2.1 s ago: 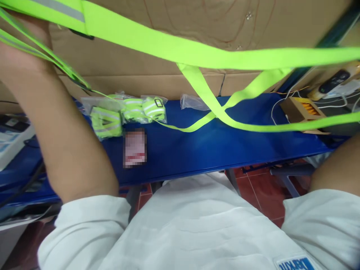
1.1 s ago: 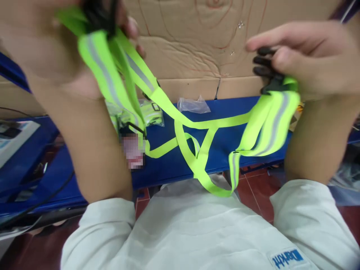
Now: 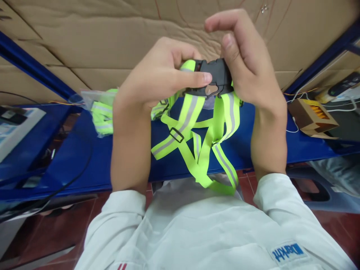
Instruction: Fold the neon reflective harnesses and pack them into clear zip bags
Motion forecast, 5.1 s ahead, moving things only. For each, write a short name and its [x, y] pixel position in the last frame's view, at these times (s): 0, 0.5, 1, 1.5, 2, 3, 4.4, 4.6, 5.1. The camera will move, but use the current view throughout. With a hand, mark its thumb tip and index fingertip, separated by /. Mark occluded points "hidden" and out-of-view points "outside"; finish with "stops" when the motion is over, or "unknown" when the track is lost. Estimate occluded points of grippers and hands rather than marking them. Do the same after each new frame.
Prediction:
neon reflective harness: [200, 124] [201, 115] [206, 108] [203, 106] [204, 100] [208, 103] [204, 103] [203, 102] [202, 106]
left hand: [214, 78]/[208, 84] [206, 43]/[204, 62] [222, 42]/[222, 34] [206, 21]/[211, 47] [193, 8]/[212, 31] [215, 31]/[220, 51] [222, 53]/[218, 58] [225, 73]/[226, 50] [220, 89]/[222, 72]
right hand: [226, 39]/[203, 30] [230, 66]/[212, 33] [224, 29]/[218, 48] [212, 60]/[205, 55] outside/[209, 45] [223, 36]/[225, 48] [208, 34]/[210, 46] [216, 33]/[208, 43] [230, 38]/outside

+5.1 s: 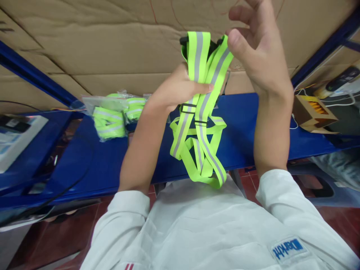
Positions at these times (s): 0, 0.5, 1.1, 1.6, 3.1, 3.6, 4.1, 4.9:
neon reflective harness: [201, 106] [209, 102] [197, 116] [201, 117] [196, 107] [201, 94] [207, 93] [202, 101]
left hand: [218, 89]/[220, 72] [227, 105]/[223, 95] [209, 103]/[208, 91] [211, 100]/[211, 88] [219, 104]/[220, 100] [218, 106]/[214, 108] [224, 109]/[223, 112] [220, 106]/[218, 113]
right hand: [226, 39]/outside [223, 33]/[238, 63] [194, 73]/[204, 85] [195, 73]/[200, 78] [206, 36]/[206, 77] [203, 64]/[205, 68] [215, 48]/[204, 68] unknown

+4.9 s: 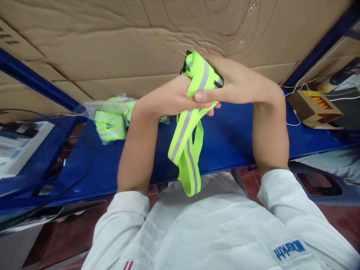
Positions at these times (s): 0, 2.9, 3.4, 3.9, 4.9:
neon reflective harness: [196, 101] [212, 76] [209, 75] [207, 78] [205, 68]
left hand: [214, 106]/[213, 113] [214, 104]/[215, 96] [222, 107]/[218, 96] [208, 108]/[208, 103] [216, 103]/[217, 96]

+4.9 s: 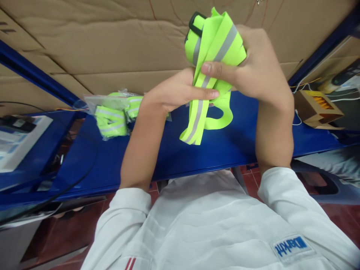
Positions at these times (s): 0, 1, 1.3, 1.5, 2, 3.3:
neon reflective harness: [214, 64] [227, 51] [224, 56] [219, 66] [205, 71] [218, 59]
left hand: [223, 100]/[223, 93] [236, 110]/[230, 100] [227, 99]/[210, 104] [226, 109]/[219, 113] [224, 94]/[221, 100] [216, 106]/[210, 104]
right hand: [200, 66]/[207, 64] [219, 42]/[216, 22] [226, 30]/[221, 50] [225, 22]/[210, 57] [203, 45]/[209, 71] [208, 59]/[221, 44]

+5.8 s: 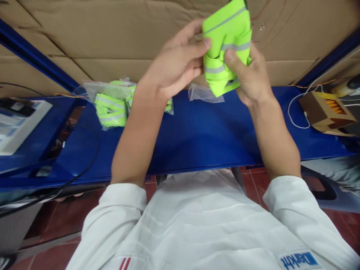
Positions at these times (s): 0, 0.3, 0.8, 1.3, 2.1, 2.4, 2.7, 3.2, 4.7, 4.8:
neon reflective harness: [227, 46] [244, 74] [219, 106] [211, 116] [221, 104] [223, 101] [226, 99] [227, 96] [203, 96] [203, 96]
clear zip bag: [204, 94] [204, 94] hidden hidden [209, 81] [206, 72] [202, 71] [210, 69] [180, 83] [181, 82]
left hand: [213, 45]/[218, 27] [205, 84]/[199, 80] unknown
right hand: [224, 52]/[228, 37] [245, 72]/[246, 67] [217, 112]/[212, 100] [213, 120]/[209, 111] [220, 94]/[215, 102] [222, 88]/[217, 99] [224, 92]/[221, 90] [223, 93]/[230, 89] [204, 106]/[213, 96] [207, 105]/[218, 95]

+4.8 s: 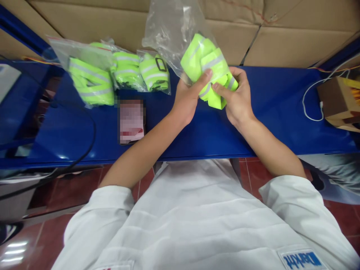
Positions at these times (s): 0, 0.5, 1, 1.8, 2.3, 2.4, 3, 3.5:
neon reflective harness: [208, 70] [205, 61] [206, 61] [193, 62] [199, 69] [197, 69] [198, 78] [209, 93]
clear zip bag: [179, 38] [182, 38] [187, 51] [193, 56] [202, 68] [200, 69] [198, 78] [209, 92]
left hand: [209, 68]/[206, 48] [213, 68]/[212, 53] [212, 72]/[214, 74] [212, 74]/[216, 88] [213, 75]/[221, 89] [211, 73]/[218, 86] [211, 95]/[204, 101] [211, 115]/[221, 80]
right hand: [212, 83]/[227, 72] [206, 79]/[207, 84] [204, 79]/[213, 97] [202, 84]/[208, 99] [205, 86]/[213, 97] [204, 88]/[211, 95] [209, 96]/[213, 74] [213, 87]/[210, 86]

